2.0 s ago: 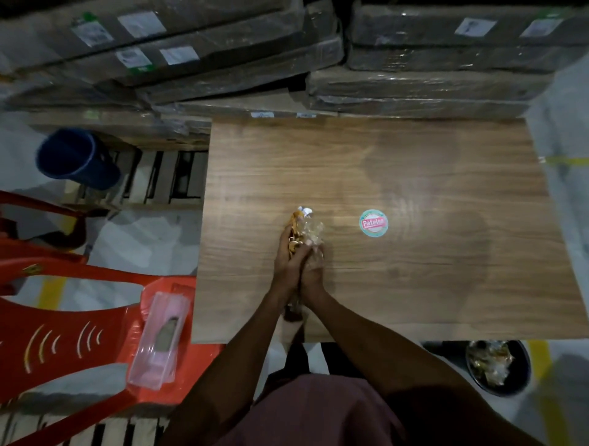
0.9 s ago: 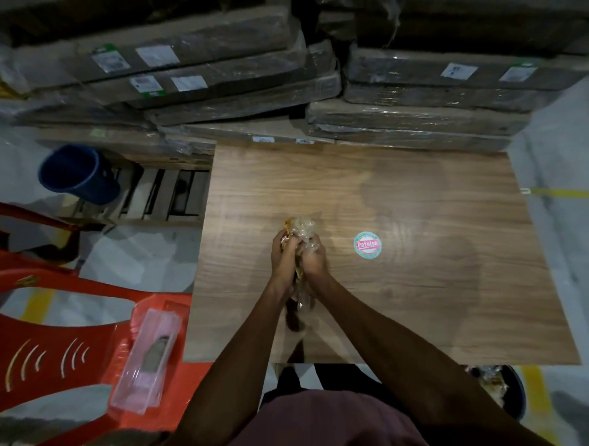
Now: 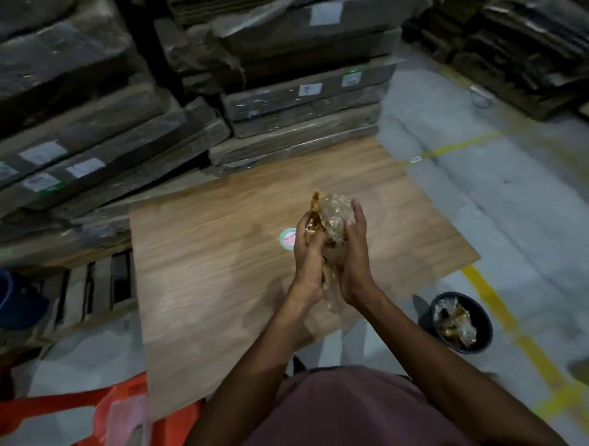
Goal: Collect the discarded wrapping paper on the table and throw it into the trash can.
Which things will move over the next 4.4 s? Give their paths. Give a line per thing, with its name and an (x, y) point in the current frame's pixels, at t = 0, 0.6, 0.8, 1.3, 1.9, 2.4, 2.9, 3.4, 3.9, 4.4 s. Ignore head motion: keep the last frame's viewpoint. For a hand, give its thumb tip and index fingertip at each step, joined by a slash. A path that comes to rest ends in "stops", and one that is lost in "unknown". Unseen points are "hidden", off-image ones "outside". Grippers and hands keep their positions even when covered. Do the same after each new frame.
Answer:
crumpled clear and gold wrapping paper: (329, 226) (492, 226) (524, 224) (561, 265) (521, 298) (464, 317) (466, 318) (449, 314) stops
left hand: (332, 230)/(320, 212) (494, 230)/(483, 211) (525, 228)/(518, 210) (567, 262)/(557, 253) (527, 297)/(529, 292) (470, 321)/(472, 305) (464, 314)/(481, 303) (500, 306)/(496, 302) (507, 248)/(504, 243) (406, 267)/(402, 256)
right hand: (345, 219)/(350, 201) (512, 223)/(509, 211) (543, 223)/(542, 212) (584, 264)/(576, 260) (534, 301)/(535, 298) (476, 324)/(481, 319) (482, 330)/(484, 322) (514, 311)/(515, 309) (531, 255)/(527, 247) (424, 229)/(420, 218)

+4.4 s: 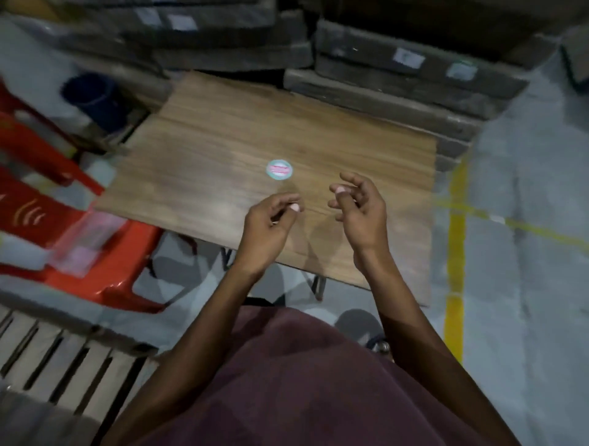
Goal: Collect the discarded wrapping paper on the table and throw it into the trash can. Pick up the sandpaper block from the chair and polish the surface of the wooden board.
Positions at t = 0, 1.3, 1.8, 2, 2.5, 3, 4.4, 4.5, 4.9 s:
gray sandpaper block: hidden (48, 210) (57, 203) (60, 201) (68, 195) (54, 155) (211, 115) (211, 115) (216, 110)
left hand: (295, 207)/(300, 197) (37, 216)/(43, 215) unknown
right hand: (339, 190)/(339, 176) (57, 188)/(55, 190) unknown

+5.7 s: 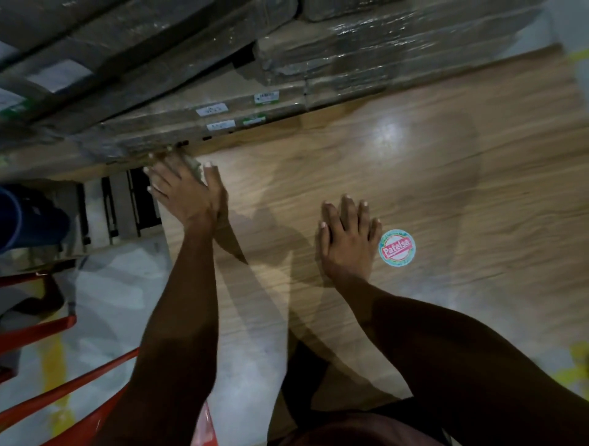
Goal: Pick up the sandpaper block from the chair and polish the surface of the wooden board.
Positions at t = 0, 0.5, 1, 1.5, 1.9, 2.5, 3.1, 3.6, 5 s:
gray sandpaper block: (189, 169) (204, 166) (214, 178) (203, 181) (219, 183) (186, 198) (239, 220) (247, 235) (205, 292)
left hand: (204, 167)/(169, 160) (218, 170)/(190, 154) (222, 188)/(208, 166) (212, 190)/(195, 170) (228, 197)/(212, 173) (194, 207)/(172, 190) (251, 237)/(239, 209) (257, 253)/(250, 223) (220, 295)/(205, 270)

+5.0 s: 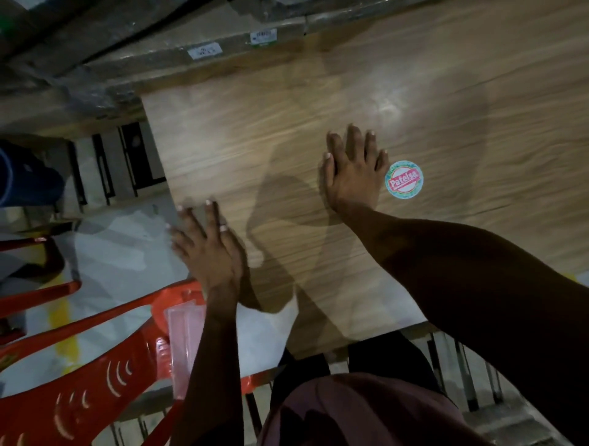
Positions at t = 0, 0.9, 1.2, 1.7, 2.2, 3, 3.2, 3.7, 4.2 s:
gray sandpaper block: (206, 225) (226, 267) (251, 277) (255, 285) (249, 304) (260, 333) (243, 338) (288, 238) (264, 137)
left hand: (222, 228)/(205, 204) (237, 275)/(222, 249) (264, 289)/(254, 261) (270, 302)/(261, 270) (266, 318)/(252, 289) (273, 351)/(264, 323) (255, 351)/(240, 326) (288, 238)/(264, 212) (205, 162)/(181, 140)
right hand: (332, 156)/(337, 136) (331, 157)/(335, 136) (329, 174)/(330, 154) (309, 260)/(318, 231) (311, 258)/(320, 228) (311, 260)/(319, 230) (310, 259)/(319, 229) (299, 253)/(304, 232) (277, 167)/(260, 137)

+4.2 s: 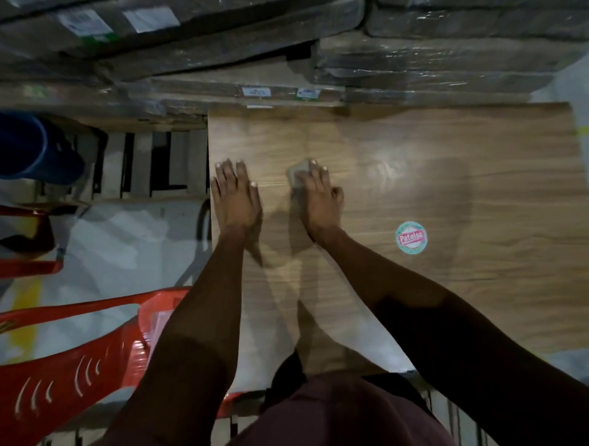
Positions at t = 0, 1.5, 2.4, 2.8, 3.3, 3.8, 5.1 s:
gray sandpaper block: (303, 175) (274, 152) (304, 182) (288, 203) (300, 212) (301, 230) (283, 282)
left hand: (249, 184)/(234, 161) (241, 182)/(234, 164) (243, 183)/(235, 164) (243, 182)/(236, 163) (244, 184)/(236, 164) (246, 188)/(240, 167) (254, 293)/(244, 268)
right hand: (307, 202)/(300, 174) (272, 169)/(271, 143) (300, 197)/(306, 172) (282, 219)/(288, 192) (295, 231)/(301, 204) (291, 247)/(303, 221) (278, 303)/(282, 272)

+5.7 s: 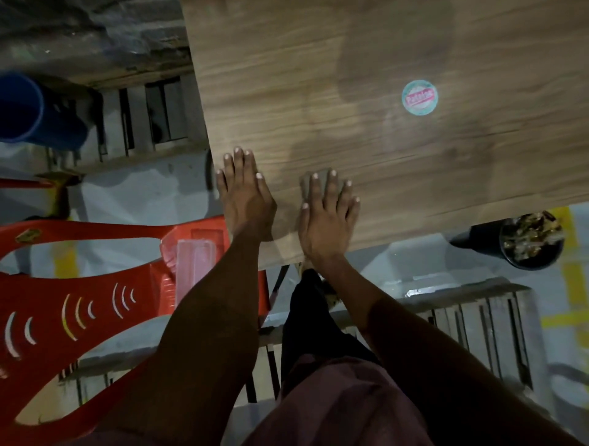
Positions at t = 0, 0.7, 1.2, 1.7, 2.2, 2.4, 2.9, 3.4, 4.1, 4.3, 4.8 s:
gray sandpaper block: (317, 189) (330, 229) (376, 226) (336, 225) (328, 203) (353, 190) (359, 167) (359, 133) (333, 110) (349, 93) (322, 75)
left hand: (255, 174)/(242, 152) (259, 177)/(246, 156) (259, 177)/(247, 158) (284, 185)/(254, 166) (287, 189)/(257, 168) (287, 189)/(258, 170) (289, 188)/(266, 163) (288, 143)/(270, 128) (290, 111)/(274, 98) (286, 85)/(268, 72) (285, 81)/(269, 69)
right hand: (308, 204)/(320, 175) (329, 250)/(332, 219) (366, 240)/(379, 214) (333, 244)/(339, 214) (318, 225)/(332, 193) (343, 207)/(359, 180) (343, 186)/(364, 160) (345, 151)/(365, 123) (327, 124)/(333, 103) (336, 105)/(352, 85) (314, 99)/(320, 72)

